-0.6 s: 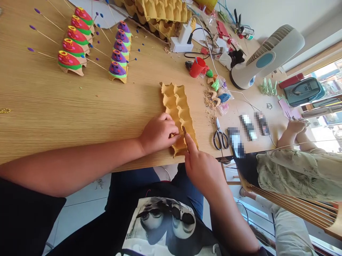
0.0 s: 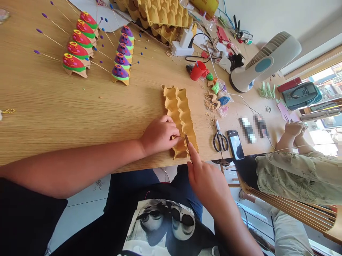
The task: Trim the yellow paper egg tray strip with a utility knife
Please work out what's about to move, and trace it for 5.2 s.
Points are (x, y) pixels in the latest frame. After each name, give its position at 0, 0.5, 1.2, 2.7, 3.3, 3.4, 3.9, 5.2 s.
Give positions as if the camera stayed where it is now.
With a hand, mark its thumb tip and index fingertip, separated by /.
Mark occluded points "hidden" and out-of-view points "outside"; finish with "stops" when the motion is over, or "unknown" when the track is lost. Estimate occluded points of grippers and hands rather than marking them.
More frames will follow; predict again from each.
yellow paper egg tray strip: (180, 120) (180, 120) (182, 122) (180, 121) (180, 120) (180, 120) (180, 123) (185, 129)
red and black utility knife: (189, 146) (187, 143) (189, 149) (193, 154) (190, 148) (190, 148) (199, 157) (210, 145)
left hand: (179, 136)/(175, 139) (179, 136)/(175, 139) (179, 137)/(175, 141) (179, 137)/(175, 140) (179, 137)/(175, 140) (179, 137)/(175, 140) (180, 140)/(177, 141) (191, 165)/(191, 140)
right hand: (190, 161)/(189, 141) (189, 158)/(188, 139) (191, 162)/(189, 143) (197, 169)/(193, 147) (201, 171)/(194, 147) (199, 169)/(193, 146) (201, 166)/(196, 146) (212, 147)/(206, 141)

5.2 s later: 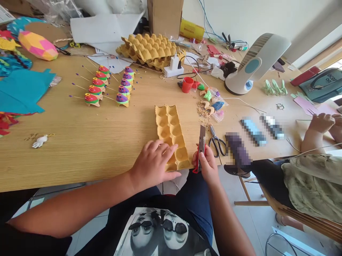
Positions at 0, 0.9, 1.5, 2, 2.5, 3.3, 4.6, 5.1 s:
yellow paper egg tray strip: (172, 135) (178, 131) (165, 130) (163, 130) (171, 131) (170, 129) stops
red and black utility knife: (200, 149) (206, 151) (214, 163) (202, 166) (194, 169) (185, 168) (182, 168) (180, 166)
left hand: (180, 170)/(178, 145) (178, 144)/(179, 143) (151, 134)/(157, 132) (168, 160)/(170, 152) (169, 171)/(169, 153) (170, 164)/(171, 156) (168, 157)/(168, 147) (167, 156)/(164, 152)
right hand: (200, 151)/(197, 146) (205, 156)/(201, 147) (213, 166)/(209, 158) (199, 173)/(201, 159) (192, 179)/(194, 160) (187, 181)/(186, 159) (183, 182)/(182, 161) (181, 182)/(180, 161)

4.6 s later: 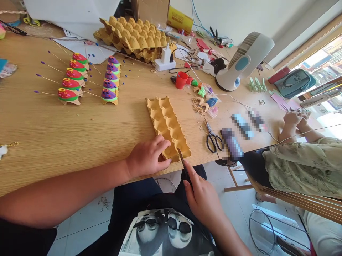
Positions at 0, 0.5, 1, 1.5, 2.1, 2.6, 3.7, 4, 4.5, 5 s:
red and black utility knife: (185, 167) (183, 166) (183, 166) (182, 166) (184, 168) (184, 168) (183, 166) (183, 166) (181, 161) (183, 165)
left hand: (169, 158)/(168, 147) (168, 157)/(164, 153) (173, 160)/(168, 153) stops

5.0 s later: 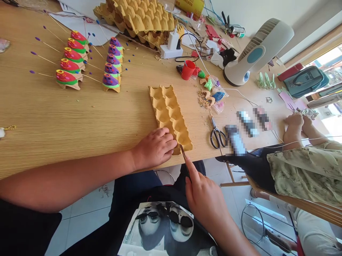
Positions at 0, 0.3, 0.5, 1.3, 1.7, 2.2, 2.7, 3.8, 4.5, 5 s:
red and black utility knife: (186, 159) (185, 158) (184, 156) (183, 155) (183, 154) (185, 156) (186, 162) (184, 158) (182, 152) (185, 158)

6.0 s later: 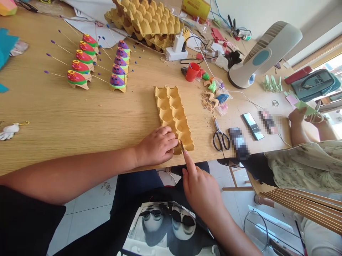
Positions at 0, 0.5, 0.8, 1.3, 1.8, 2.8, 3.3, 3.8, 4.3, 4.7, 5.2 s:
left hand: (173, 149)/(173, 147) (173, 149)/(173, 147) (172, 149)/(173, 147) (173, 149)/(173, 147) (173, 149)/(173, 146) (174, 146)/(167, 149) stops

